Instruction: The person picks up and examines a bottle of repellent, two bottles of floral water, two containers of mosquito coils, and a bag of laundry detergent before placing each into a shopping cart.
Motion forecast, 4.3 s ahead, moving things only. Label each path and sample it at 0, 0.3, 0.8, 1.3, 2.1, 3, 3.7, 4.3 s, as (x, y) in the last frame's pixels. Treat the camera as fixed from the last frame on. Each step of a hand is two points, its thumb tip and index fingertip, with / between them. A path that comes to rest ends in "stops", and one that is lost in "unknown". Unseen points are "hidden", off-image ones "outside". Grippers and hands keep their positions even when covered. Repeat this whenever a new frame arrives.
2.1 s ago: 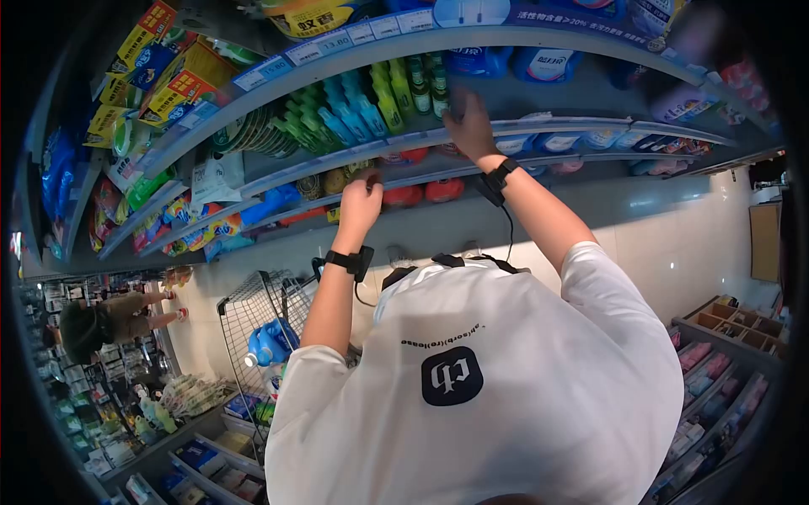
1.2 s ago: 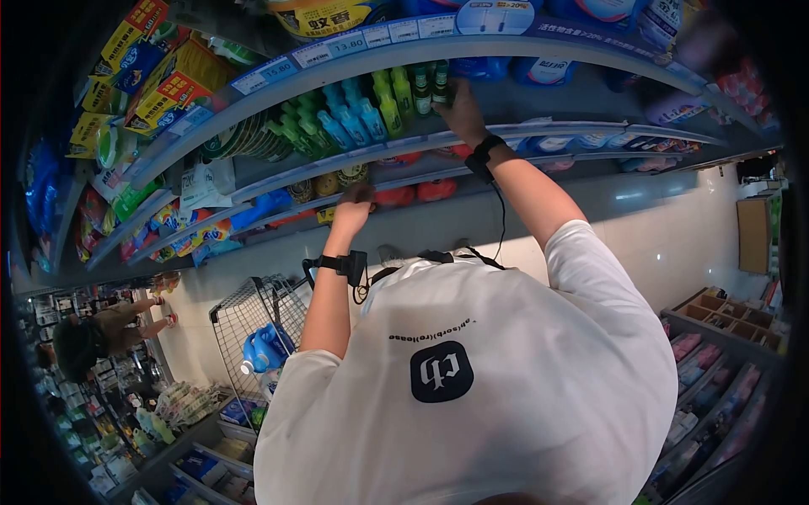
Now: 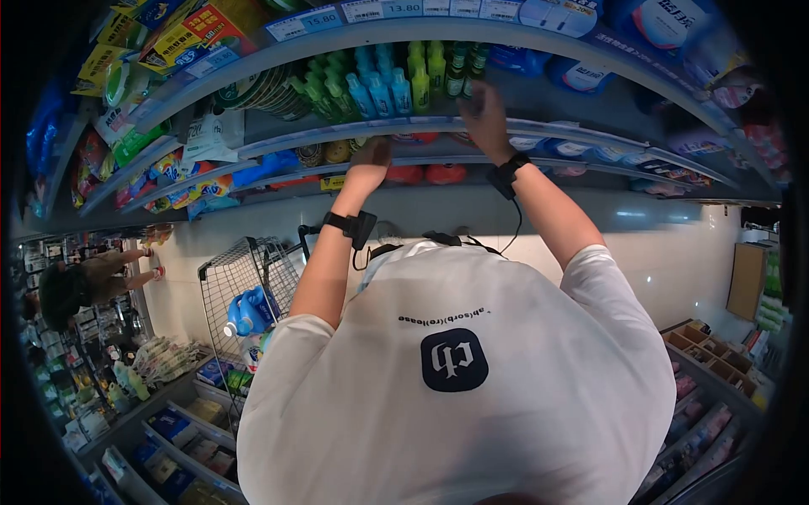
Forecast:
lime green spray bottle: (402, 92) (420, 79) (422, 110) (443, 122) (449, 143) (490, 177) (393, 261) (343, 307)
left hand: (390, 153)/(386, 146) (417, 114)/(410, 100) (425, 125)/(417, 109) (445, 156)/(454, 155) (454, 180)/(445, 168) (508, 254)/(512, 193) (414, 344)/(417, 281) (355, 336)/(375, 324)
right hand: (461, 101)/(480, 80) (419, 96)/(428, 69) (420, 119)/(422, 98) (454, 96)/(446, 98) (454, 131)/(449, 119) (519, 148)/(468, 127) (405, 234)/(357, 216) (333, 314)/(318, 280)

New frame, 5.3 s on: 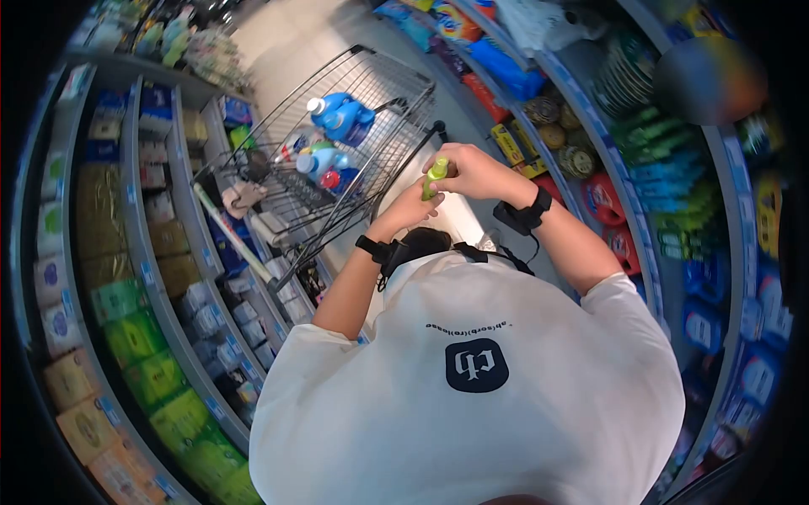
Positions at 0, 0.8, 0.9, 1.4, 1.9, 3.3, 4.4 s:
lime green spray bottle: (435, 177) (335, 134) (339, 135) (343, 149) (342, 150) hidden hidden
blue floral water spray bottle: (652, 175) (652, 175) (652, 175) (652, 175) (652, 175) (652, 175) (669, 172)
blue floral water spray bottle: (659, 192) (659, 192) (659, 192) (659, 192) (659, 192) (659, 192) (670, 205)
left hand: (445, 196)/(441, 187) (349, 139)/(342, 139) (345, 137)/(345, 138) (352, 153)/(349, 150) (347, 155)/(348, 156) (431, 133)/(426, 121) (672, 204)/(684, 191)
right hand: (437, 183)/(432, 170) (338, 138)/(336, 136) (344, 140)/(339, 138) (353, 149)/(355, 149) (355, 142)/(358, 140) (557, 262)/(554, 268) (668, 210)/(683, 211)

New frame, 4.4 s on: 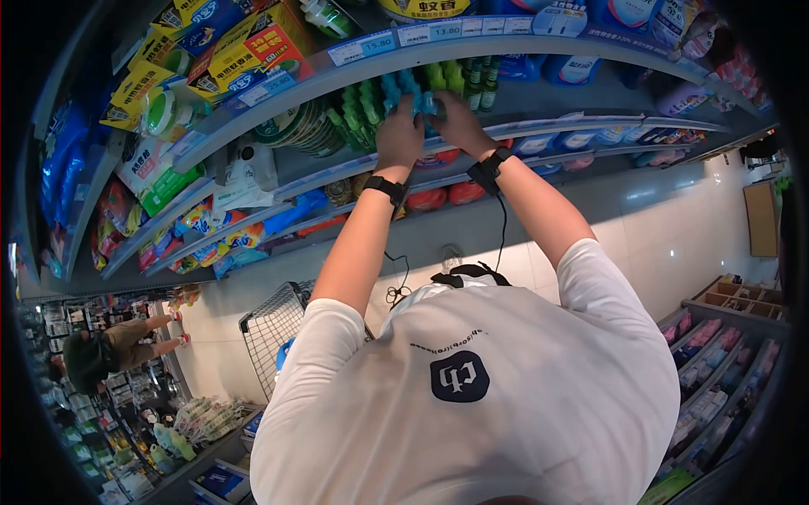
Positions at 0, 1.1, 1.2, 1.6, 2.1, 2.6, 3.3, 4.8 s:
blue floral water spray bottle: (394, 101) (387, 144) (373, 151) (350, 176) (377, 182) (385, 194) (377, 196) (403, 197)
blue floral water spray bottle: (429, 106) (417, 134) (404, 144) (384, 167) (420, 182) (437, 197) (450, 194) (453, 195)
left hand: (421, 116)/(410, 96) (388, 145)/(389, 139) (340, 161)/(369, 157) (256, 241)/(297, 218) (287, 301)/(337, 274) (420, 296)/(396, 275) (401, 289)/(400, 264) (371, 303)/(417, 309)
right hand: (431, 115)/(434, 95) (413, 153)/(398, 135) (393, 168)/(375, 151) (353, 207)/(323, 253) (406, 269)/(367, 306) (436, 318)/(427, 277) (471, 309)/(448, 268) (483, 297)/(439, 292)

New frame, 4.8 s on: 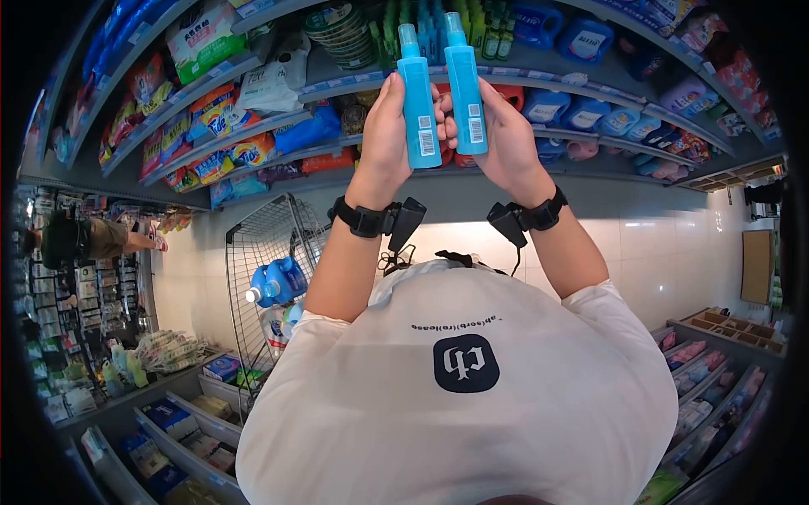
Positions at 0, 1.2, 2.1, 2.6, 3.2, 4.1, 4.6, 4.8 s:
lime green spray bottle: hidden (314, 297) (314, 297) (314, 297) (314, 297) (311, 291) (316, 275) (329, 281)
blue floral water spray bottle: (418, 105) (318, 199) (275, 292) (299, 283) (310, 294) (306, 289) (311, 277) (311, 277)
blue floral water spray bottle: (465, 92) (333, 176) (260, 289) (291, 279) (305, 285) (310, 279) stops
left hand: (392, 72)/(430, 90) (309, 190)/(316, 178) (279, 287)/(278, 287) (296, 278)/(295, 283) (308, 286)/(312, 289) (303, 286)/(311, 293) (312, 292)/(318, 281) (325, 283)/(328, 279)
right hand: (488, 82)/(450, 81) (334, 177)/(333, 171) (271, 286)/(264, 284) (296, 275)/(292, 276) (310, 278)/(301, 284) (314, 275)/(309, 283) (314, 265)/(310, 267) (309, 266)/(306, 268)

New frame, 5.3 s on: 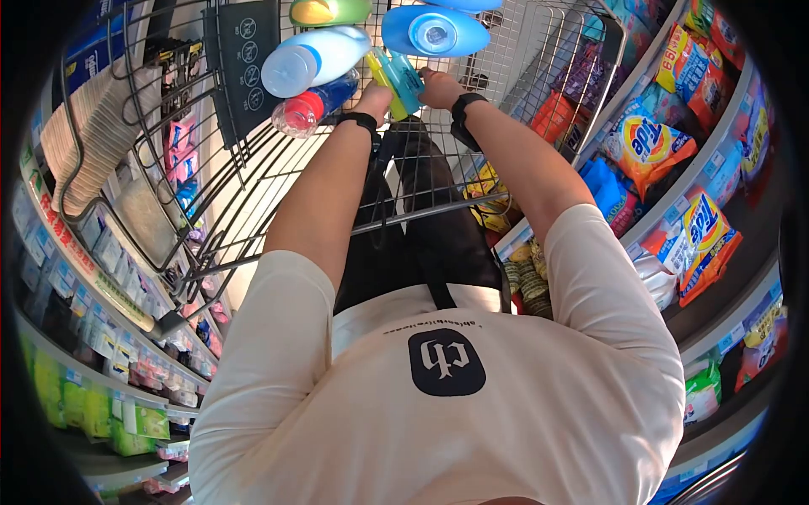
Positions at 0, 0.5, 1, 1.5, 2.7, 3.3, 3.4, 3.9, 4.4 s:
lime green spray bottle: (386, 86) (389, 68) (413, 99) stops
blue floral water spray bottle: (411, 78) (411, 86) (439, 105) stops
left hand: (394, 88)/(396, 79) (394, 88)/(393, 77) (379, 169)/(371, 156) (269, 268)/(280, 253) (418, 271)/(422, 254) (455, 240)/(431, 208) (423, 128)/(403, 104) (515, 291)/(539, 287) (500, 411)/(512, 413)
right hand: (419, 96)/(421, 76) (419, 102)/(425, 99) (453, 113)/(464, 92) (474, 290)/(498, 267) (408, 333)/(407, 328) (378, 328)/(379, 320) (379, 332)/(381, 324) (465, 404)/(471, 403) (507, 421)/(514, 421)

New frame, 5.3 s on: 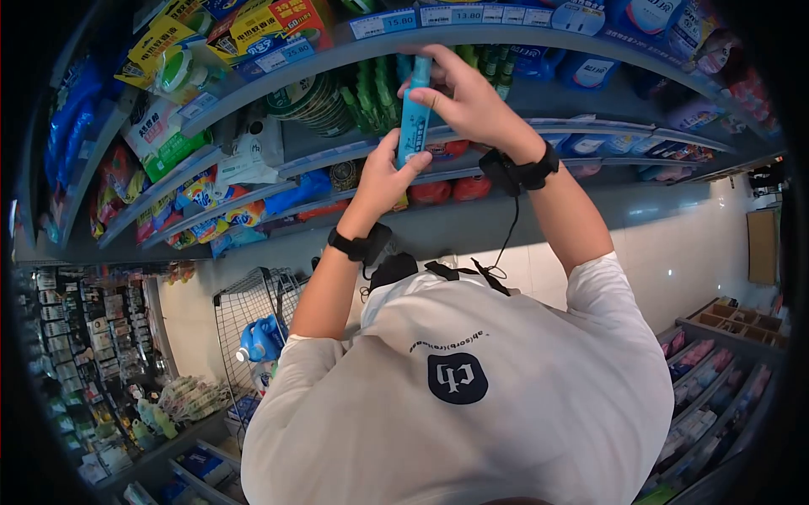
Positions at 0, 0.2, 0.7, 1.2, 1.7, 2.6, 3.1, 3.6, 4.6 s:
blue floral water spray bottle: (415, 119) (408, 126) (352, 169) (341, 266) (331, 264) (328, 249) (307, 223) (243, 283) (244, 366)
left hand: (427, 154)/(417, 139) (426, 181)/(425, 154) (364, 304)/(353, 257) (346, 417)/(330, 370) (332, 396)/(325, 359) (326, 353)/(315, 334) (328, 298)/(335, 297) (257, 325)/(260, 323) (232, 373)/(239, 370)
right hand: (413, 94)/(406, 57) (404, 82)/(393, 58) (328, 201)/(282, 188) unknown

